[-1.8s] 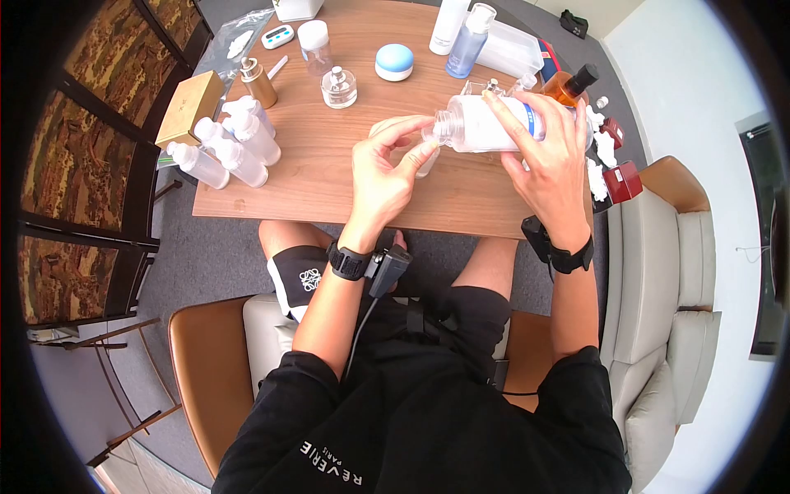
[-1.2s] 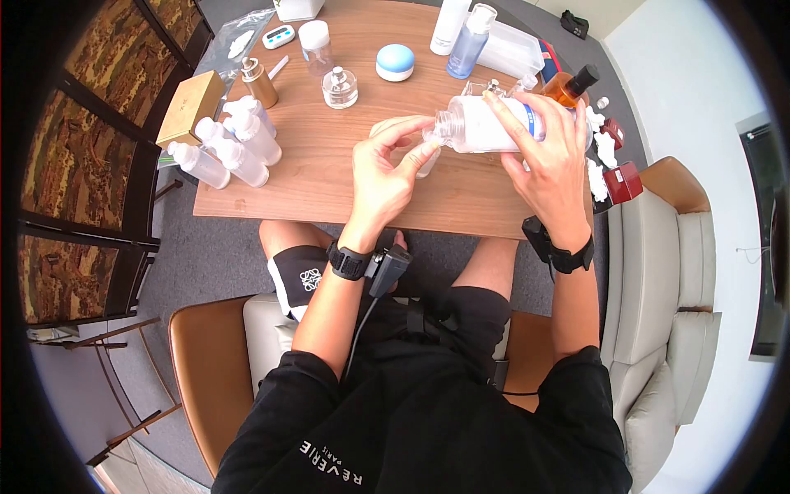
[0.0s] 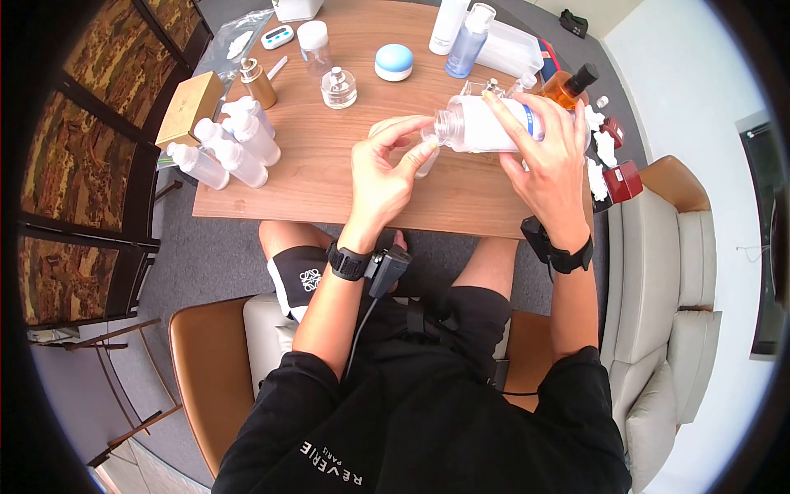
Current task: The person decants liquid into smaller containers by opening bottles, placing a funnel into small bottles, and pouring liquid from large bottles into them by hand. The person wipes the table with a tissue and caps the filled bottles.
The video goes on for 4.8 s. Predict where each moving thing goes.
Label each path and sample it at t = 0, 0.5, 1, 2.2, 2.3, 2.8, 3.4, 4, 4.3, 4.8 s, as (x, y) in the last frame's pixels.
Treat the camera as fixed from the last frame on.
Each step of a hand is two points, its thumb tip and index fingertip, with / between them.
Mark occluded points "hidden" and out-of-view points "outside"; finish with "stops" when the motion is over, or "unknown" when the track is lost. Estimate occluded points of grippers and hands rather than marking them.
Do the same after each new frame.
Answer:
large clear bottle with blue and white label: (496, 125) (496, 124) (497, 124) (497, 125) (497, 125) (516, 117) (524, 112) stops
left hand: (433, 147)/(430, 121) (433, 147)/(430, 121) (433, 148)/(429, 121) (433, 147)/(429, 120) (433, 147)/(429, 119) (426, 147)/(423, 118) (435, 150)/(424, 106) (434, 154)/(420, 108) (432, 147)/(425, 103) (435, 150)/(427, 105)
right hand: (513, 148)/(489, 96) (512, 146)/(485, 93) (512, 146)/(485, 93) (511, 148)/(487, 94) (510, 148)/(488, 95) (502, 138)/(534, 88) (503, 132)/(558, 99) (519, 172)/(521, 188) stops

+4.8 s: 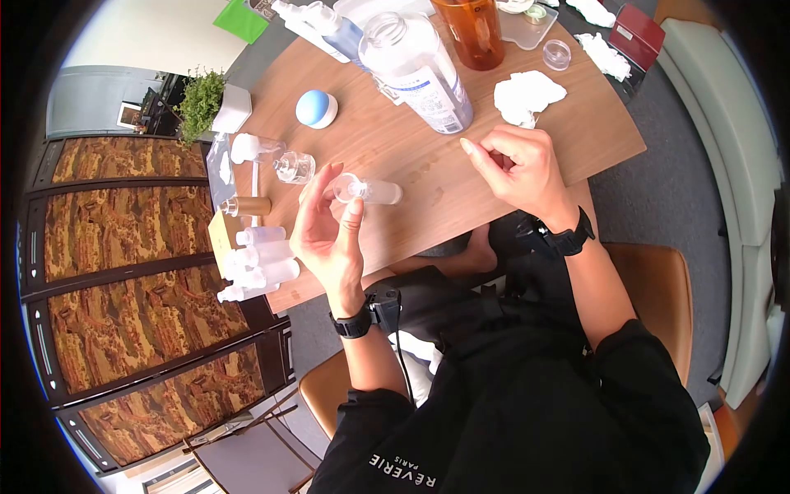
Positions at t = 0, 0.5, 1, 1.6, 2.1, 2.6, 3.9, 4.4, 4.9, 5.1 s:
small clear plastic funnel: (347, 188) (341, 186) (334, 184) stops
left hand: (357, 196)/(322, 164) (353, 194)/(319, 167) (343, 192)/(310, 164) (345, 193)/(312, 165) (342, 193)/(309, 167) (342, 194)/(310, 168) (339, 195)/(309, 168) (338, 194)/(308, 168) (334, 199)/(304, 171) (339, 200)/(308, 174)
right hand: (467, 147)/(488, 158) (467, 147)/(487, 160) (465, 148)/(487, 159) (494, 146)/(480, 145) (491, 144)/(479, 145) stops

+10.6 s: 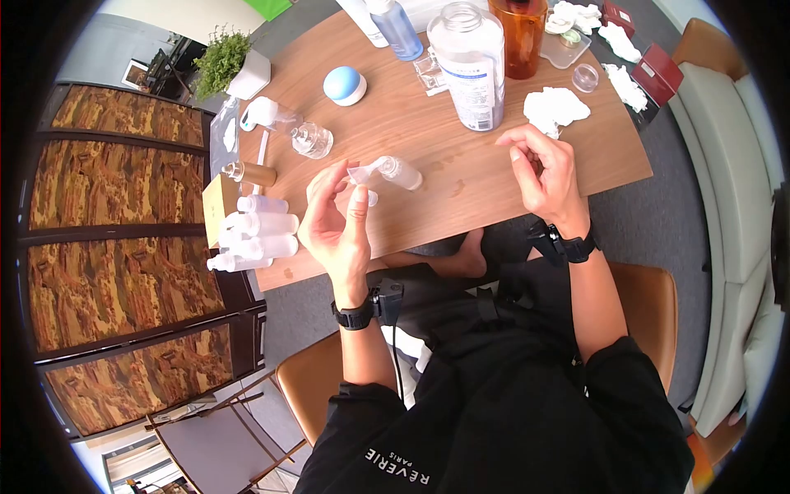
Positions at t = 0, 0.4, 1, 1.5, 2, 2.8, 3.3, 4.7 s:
small clear plastic funnel: (360, 174) (359, 175) (353, 178) (329, 185) (328, 187) (323, 199) stops
left hand: (362, 187)/(338, 160) (362, 188)/(341, 162) (355, 193)/(334, 171) (333, 194)/(317, 188) (337, 196)/(305, 181) (327, 224)/(295, 212) (368, 203)/(355, 184) (388, 177)/(378, 153)
right hand: (517, 152)/(507, 145) (516, 151)/(507, 146) (516, 152)/(507, 146) (513, 150)/(503, 148) (512, 151)/(502, 149) (512, 149)/(502, 148) (510, 150)/(501, 150) (474, 169)/(469, 153)

